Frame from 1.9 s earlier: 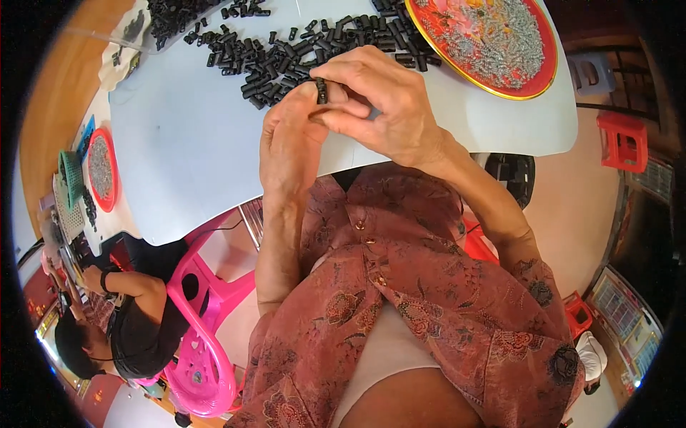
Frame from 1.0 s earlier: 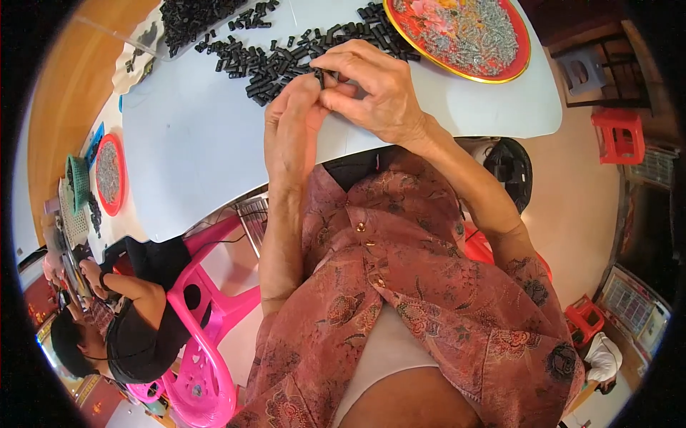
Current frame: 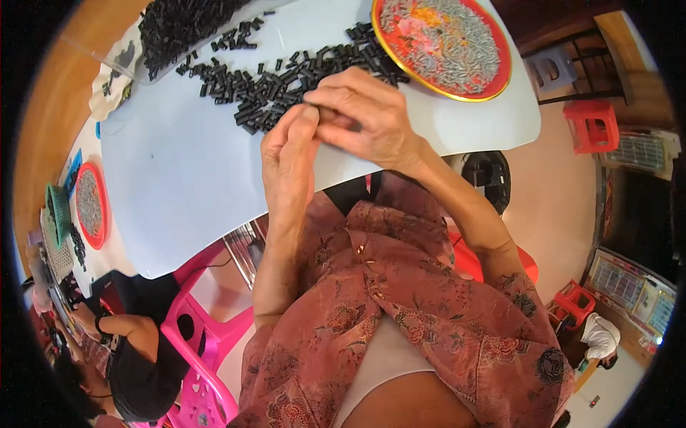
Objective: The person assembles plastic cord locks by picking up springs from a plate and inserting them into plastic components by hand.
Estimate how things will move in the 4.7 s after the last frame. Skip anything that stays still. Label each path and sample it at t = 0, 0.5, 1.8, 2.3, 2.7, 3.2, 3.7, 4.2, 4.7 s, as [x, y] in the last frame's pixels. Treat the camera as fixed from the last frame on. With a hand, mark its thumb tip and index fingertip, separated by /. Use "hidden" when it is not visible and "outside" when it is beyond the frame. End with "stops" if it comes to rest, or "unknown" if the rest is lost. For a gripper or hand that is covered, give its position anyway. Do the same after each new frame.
black plastic cord lock: [318, 111] [361, 32] hidden hidden hidden hidden hidden hidden hidden
black cord lock barrel: hidden hidden [270, 24] [265, 33] [270, 87] [281, 86] [320, 123] [327, 120] [312, 124]
black cord lock plunger: hidden hidden hidden hidden hidden outside [328, 7] [308, 23] [286, 44]
left hand: [303, 112]/[324, 110] [286, 105]/[322, 105] [327, 121]/[348, 127] [296, 122]/[317, 119] [256, 94]/[283, 89] [282, 94]/[287, 83] [322, 134]/[320, 119] [328, 131]/[328, 118] [313, 133]/[315, 120]
right hand: [321, 123]/[317, 98] [359, 50]/[361, 19] [272, 30]/[264, 24] [275, 27]/[269, 26] [285, 77]/[266, 82] [292, 79]/[284, 82] [338, 5]/[325, 3] [295, 30]/[302, 25] [352, 17]/[350, 12]

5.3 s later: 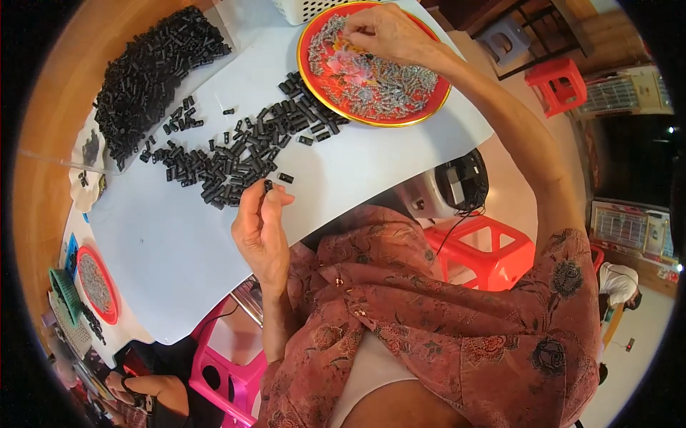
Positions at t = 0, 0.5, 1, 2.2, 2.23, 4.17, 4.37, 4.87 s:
small metal spring: hidden hidden [344, 27] [269, 176] [269, 176] hidden hidden hidden
right hand: [351, 38]/[350, 36] [353, 41]/[354, 38] [349, 28]/[347, 25] [285, 171]/[272, 169] [284, 171]/[271, 169] [285, 173]/[272, 166] [283, 174]/[272, 167] [270, 169]/[266, 170]

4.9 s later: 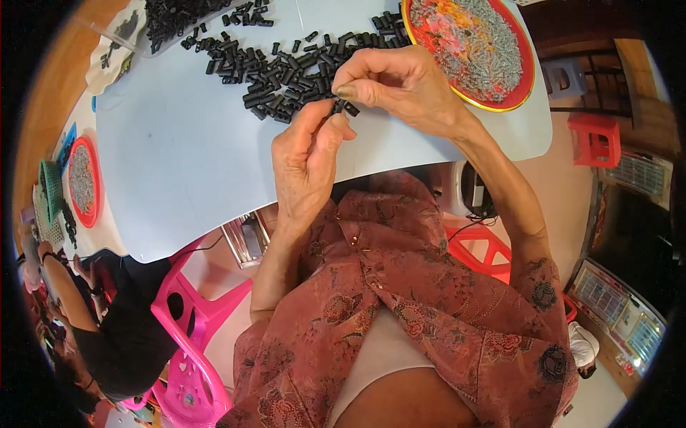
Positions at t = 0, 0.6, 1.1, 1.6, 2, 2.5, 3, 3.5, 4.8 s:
right hand: [345, 92]/[337, 92] [348, 96]/[344, 94] [347, 105]/[332, 95] [345, 91]/[336, 87] [340, 91]/[338, 93] [338, 96]/[336, 93] [334, 98]/[332, 98] [352, 103]/[328, 80] [334, 103]/[325, 96]

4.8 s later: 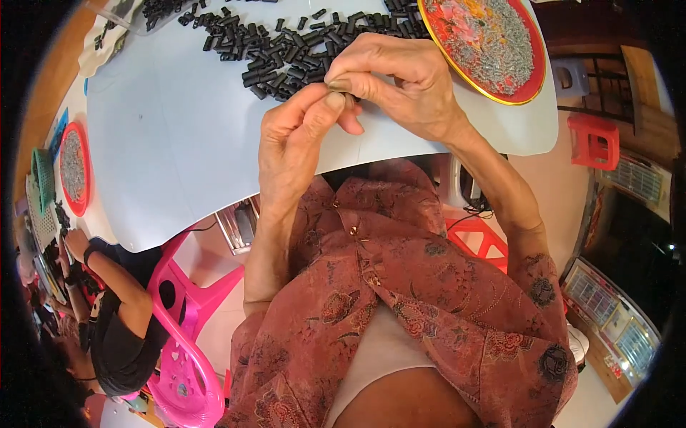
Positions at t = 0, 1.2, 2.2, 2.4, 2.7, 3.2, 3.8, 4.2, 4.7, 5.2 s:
left hand: [335, 98]/[355, 100] [323, 95]/[329, 79] [317, 96]/[336, 101] [330, 93]/[345, 95] [333, 88]/[341, 101] [334, 102]/[349, 104] [347, 101]/[356, 104] stops
right hand: [343, 83]/[333, 75] [338, 104]/[334, 69] [339, 104]/[333, 71] [343, 99]/[338, 68] [340, 108]/[343, 72] outside outside outside outside outside

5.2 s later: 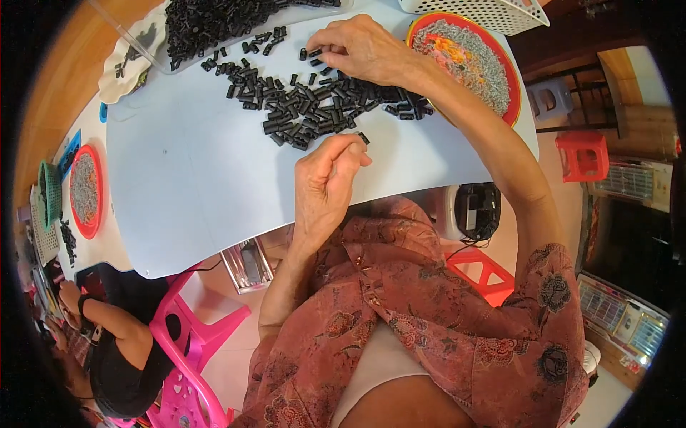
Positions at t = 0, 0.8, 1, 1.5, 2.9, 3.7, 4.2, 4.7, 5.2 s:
black cord lock barrel: [315, 52] [330, 93] [328, 117] [334, 130] [351, 154] [355, 144] [359, 147] [353, 146] [334, 145]
small metal spring: hidden hidden hidden hidden [417, 37] [356, 126] hidden hidden hidden
left hand: [357, 149]/[362, 149] [316, 132]/[321, 125] [323, 126]/[319, 114] [329, 140]/[335, 136] [351, 163]/[351, 152] [358, 154]/[358, 151] [359, 157]/[356, 157] [357, 155]/[356, 152] [336, 159]/[334, 151]
right hand: [327, 55]/[317, 48] [347, 97]/[339, 85] [345, 122]/[339, 111] [352, 136]/[340, 124] [425, 38]/[427, 37] [371, 129]/[363, 121] [363, 138]/[365, 135] [357, 136]/[356, 140] [322, 40]/[312, 35]

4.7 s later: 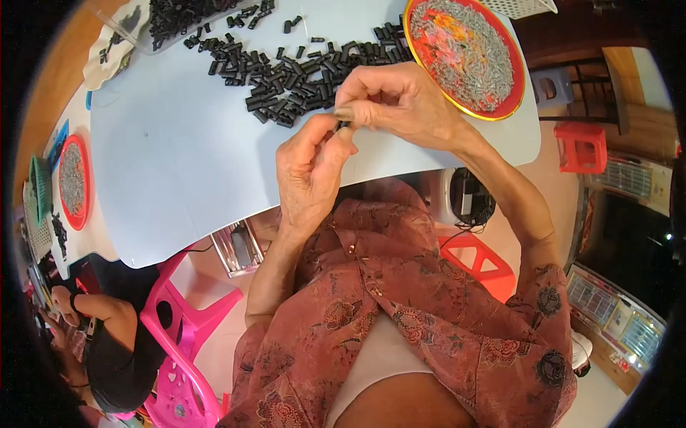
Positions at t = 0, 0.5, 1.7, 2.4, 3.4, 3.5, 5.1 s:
black cord lock barrel: [343, 124] [322, 123] [327, 116] [341, 125] [345, 127] [345, 126] [339, 123]
black cord lock plunger: [296, 20] [298, 21] [337, 116] [349, 114] hidden hidden hidden
left hand: [347, 134]/[346, 131] [324, 138]/[322, 129] [334, 127]/[343, 121] [339, 139]/[338, 137] [344, 142]/[341, 137] [345, 142]/[341, 137] [332, 125]/[340, 127]
right hand: [346, 113]/[346, 117] [312, 13]/[302, 9] [351, 118]/[338, 109] [363, 117]/[346, 107] [359, 114]/[348, 113] [360, 115]/[348, 113] [338, 132]/[339, 107]

